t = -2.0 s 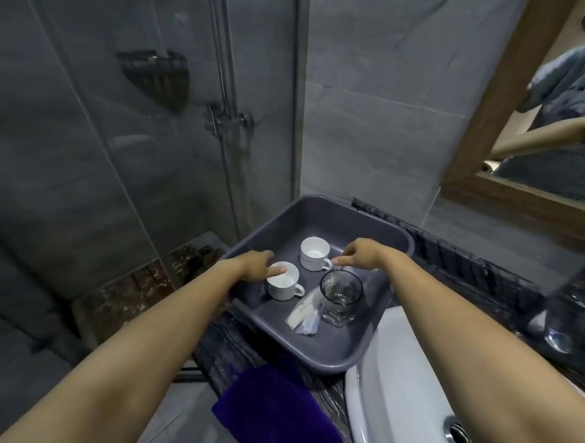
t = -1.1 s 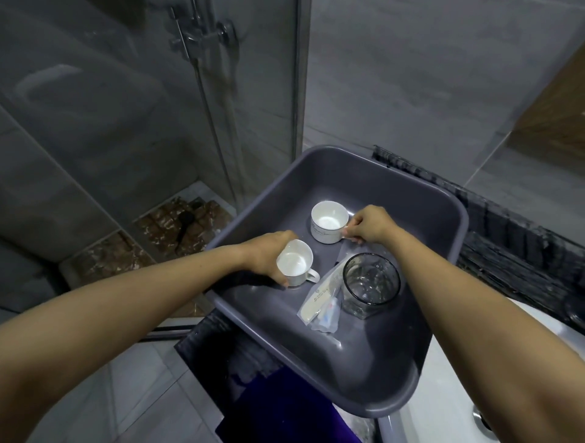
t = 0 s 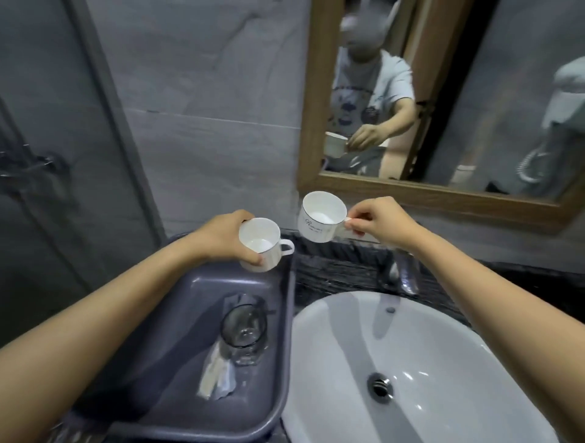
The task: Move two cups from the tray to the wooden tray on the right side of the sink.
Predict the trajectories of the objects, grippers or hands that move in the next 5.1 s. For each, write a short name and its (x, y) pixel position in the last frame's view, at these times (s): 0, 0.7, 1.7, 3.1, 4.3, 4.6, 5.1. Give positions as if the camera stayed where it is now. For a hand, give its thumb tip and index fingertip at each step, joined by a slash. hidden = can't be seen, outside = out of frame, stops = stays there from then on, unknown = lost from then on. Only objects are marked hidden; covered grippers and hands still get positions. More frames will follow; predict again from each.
white ceramic cup: (261, 244) (495, 284) (577, 320) outside outside outside outside
white ceramic cup: (322, 216) (580, 290) outside outside outside stops
left hand: (266, 260)/(258, 224) (497, 298)/(476, 260) (575, 335)/(545, 293) outside/(547, 290) outside/(553, 295) outside/(551, 286) (554, 322)/(521, 301)
right hand: (346, 223)/(350, 231) outside outside outside outside outside outside

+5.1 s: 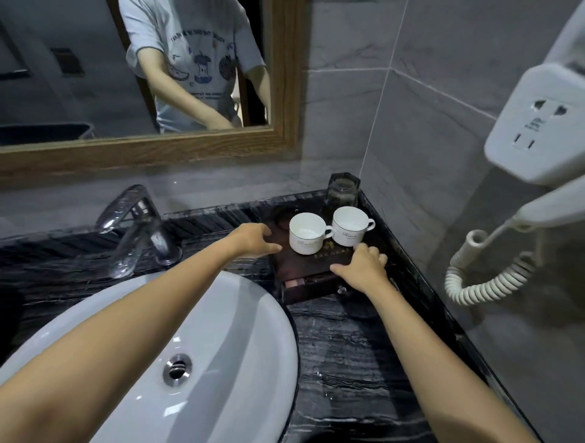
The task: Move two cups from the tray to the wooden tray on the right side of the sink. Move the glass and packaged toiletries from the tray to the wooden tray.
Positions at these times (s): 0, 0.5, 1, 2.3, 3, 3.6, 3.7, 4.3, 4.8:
clear drinking glass: hidden hidden outside outside outside outside outside (182, 210) (246, 204)
packaged comb: hidden outside outside outside outside outside outside (159, 248) (189, 204)
packaged toothbrush: hidden hidden outside outside outside outside outside (172, 247) (198, 207)
left hand: (282, 247)/(269, 234) (75, 268)/(88, 261) outside outside outside outside outside (175, 239)/(182, 228) (224, 179)/(226, 187)
right hand: (332, 266)/(357, 249) (145, 300)/(161, 295) outside outside outside outside outside (165, 235)/(204, 157) (225, 221)/(256, 158)

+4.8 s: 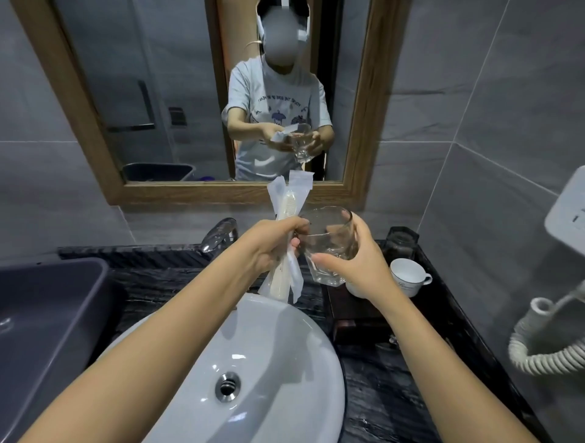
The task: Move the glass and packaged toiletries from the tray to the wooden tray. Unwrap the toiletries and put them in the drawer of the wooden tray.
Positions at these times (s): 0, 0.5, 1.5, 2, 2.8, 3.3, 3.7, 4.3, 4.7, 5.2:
clear drinking glass: (329, 245) (348, 241) (355, 233) (348, 247) (349, 247) (353, 244) stops
packaged comb: (286, 239) (306, 235) (290, 271) (289, 282) (303, 284) (309, 279) (318, 285) (322, 302) (330, 319) (348, 327)
packaged toothbrush: (289, 242) (307, 236) (299, 272) (298, 282) (310, 285) (318, 281) (328, 289) (332, 308) (339, 327) (361, 336)
dark wooden drawer: (379, 332) (379, 332) (379, 332) (379, 332) (379, 332) (379, 332) (379, 332) (395, 333) (402, 346) (417, 370)
left hand: (310, 223)/(311, 229) (320, 230)/(325, 229) (297, 262)/(303, 263) (295, 272)/(299, 270) (306, 275)/(311, 272) (313, 272)/(317, 269) (323, 279)/(327, 277) (326, 295)/(331, 293) (335, 315)/(342, 312) (353, 322)/(357, 319)
right hand: (310, 256)/(337, 210) (365, 234)/(354, 228) (347, 227)/(369, 207) (339, 246)/(355, 224) (339, 251)/(355, 224) (343, 247)/(366, 219) (401, 329)/(409, 325) (390, 341)/(394, 342) (402, 360)/(407, 361) (416, 390)/(423, 392)

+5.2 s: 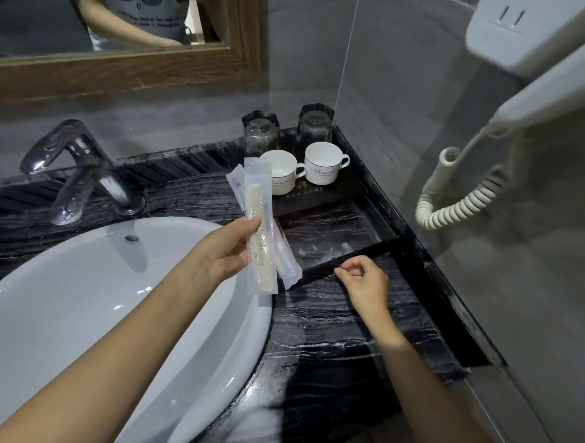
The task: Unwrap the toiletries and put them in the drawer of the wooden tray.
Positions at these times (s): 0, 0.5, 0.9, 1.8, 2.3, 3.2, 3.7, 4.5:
packaged comb: (261, 227) (282, 224) (248, 237) (231, 229) (235, 225) (262, 223) (290, 210) (280, 222)
packaged toothbrush: (273, 234) (297, 229) (302, 209) (274, 224) (341, 241) (335, 233) (326, 212) (326, 212)
left hand: (264, 221)/(267, 217) (283, 218)/(296, 211) (250, 230)/(261, 224) (265, 206)/(267, 201) (248, 217)/(259, 212) (264, 222)/(272, 212) (287, 206)/(295, 197) (281, 201)/(288, 190)
right hand: (338, 269)/(343, 269) (298, 243)/(294, 242) (316, 232)/(313, 231) (298, 238)/(290, 240) (344, 242)/(342, 244) (336, 238)/(346, 237) (294, 235)/(296, 238) (303, 232)/(300, 230)

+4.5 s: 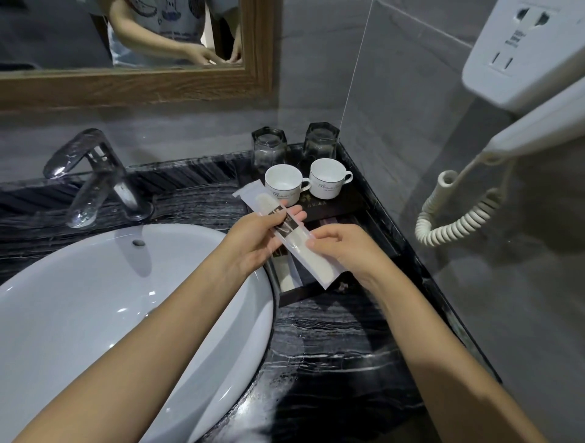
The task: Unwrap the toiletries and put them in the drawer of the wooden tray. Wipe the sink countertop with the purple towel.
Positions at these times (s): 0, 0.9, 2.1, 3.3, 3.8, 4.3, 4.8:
packaged comb: (291, 234) (301, 248) (308, 239) (308, 239) hidden hidden hidden
packaged toothbrush: (329, 225) (329, 225) (333, 244) (326, 231) hidden hidden hidden
dark wooden drawer: (335, 269) (335, 269) (335, 269) (325, 243) (320, 224) (316, 225) (312, 229)
left hand: (287, 213)/(294, 203) (277, 237)/(270, 211) (282, 244)/(270, 211) (289, 243)/(273, 213) (290, 247)/(272, 213) (293, 250)/(272, 214) (208, 296)/(202, 262)
right hand: (307, 243)/(304, 241) (320, 256)/(320, 255) (335, 256)/(350, 252) (324, 254)/(327, 253) (312, 232)/(316, 232) (311, 233)/(316, 230) (262, 280)/(288, 248)

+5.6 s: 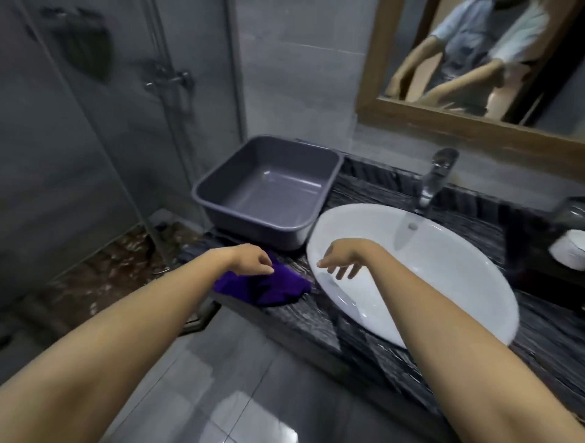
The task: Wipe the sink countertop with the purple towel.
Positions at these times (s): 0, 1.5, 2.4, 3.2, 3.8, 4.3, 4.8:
purple towel: (262, 283) (361, 241) outside outside (574, 349) (541, 329) (546, 358)
left hand: (273, 271)/(271, 269) (355, 239)/(347, 226) outside (546, 334)/(516, 304) (540, 329)/(521, 300) (540, 327)/(522, 298) (508, 363)/(491, 325)
right hand: (317, 265)/(325, 269) (388, 237)/(388, 225) outside outside (573, 333)/outside (539, 318)/(528, 300) (550, 350)/(531, 331)

